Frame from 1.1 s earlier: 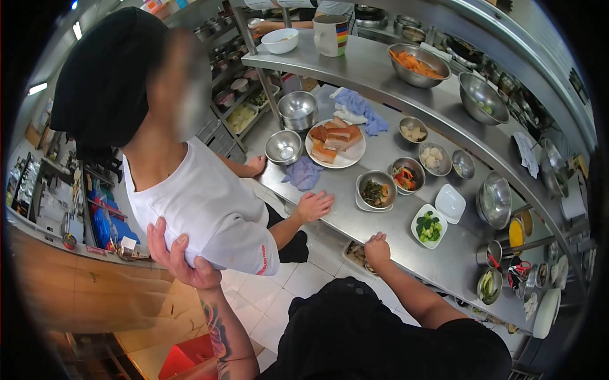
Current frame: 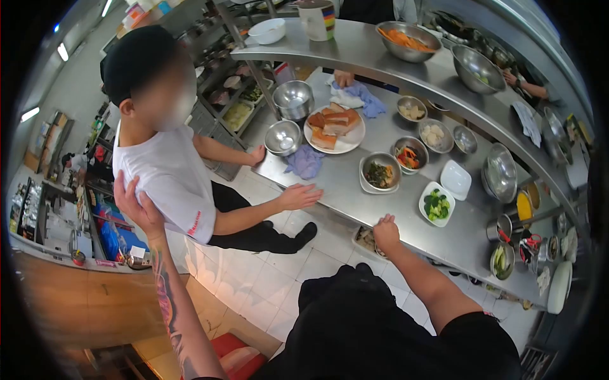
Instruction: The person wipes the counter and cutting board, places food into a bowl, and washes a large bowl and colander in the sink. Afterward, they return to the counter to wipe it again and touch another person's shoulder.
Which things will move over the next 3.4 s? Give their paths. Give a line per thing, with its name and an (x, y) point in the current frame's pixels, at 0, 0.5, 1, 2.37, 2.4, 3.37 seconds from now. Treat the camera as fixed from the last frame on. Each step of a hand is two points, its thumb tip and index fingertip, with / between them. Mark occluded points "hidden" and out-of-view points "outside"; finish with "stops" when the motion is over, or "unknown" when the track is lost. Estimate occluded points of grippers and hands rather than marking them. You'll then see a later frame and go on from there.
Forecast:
left hand: (143, 190)/(135, 175) (280, 301)/(265, 285) (325, 359)/(316, 351) (426, 338)/(421, 332) (439, 334)/(434, 328) (555, 213)/(553, 210)
right hand: (379, 229)/(382, 226) (398, 219)/(398, 220) (471, 171)/(468, 170) (491, 366)/(493, 361) (492, 368)/(493, 364) outside

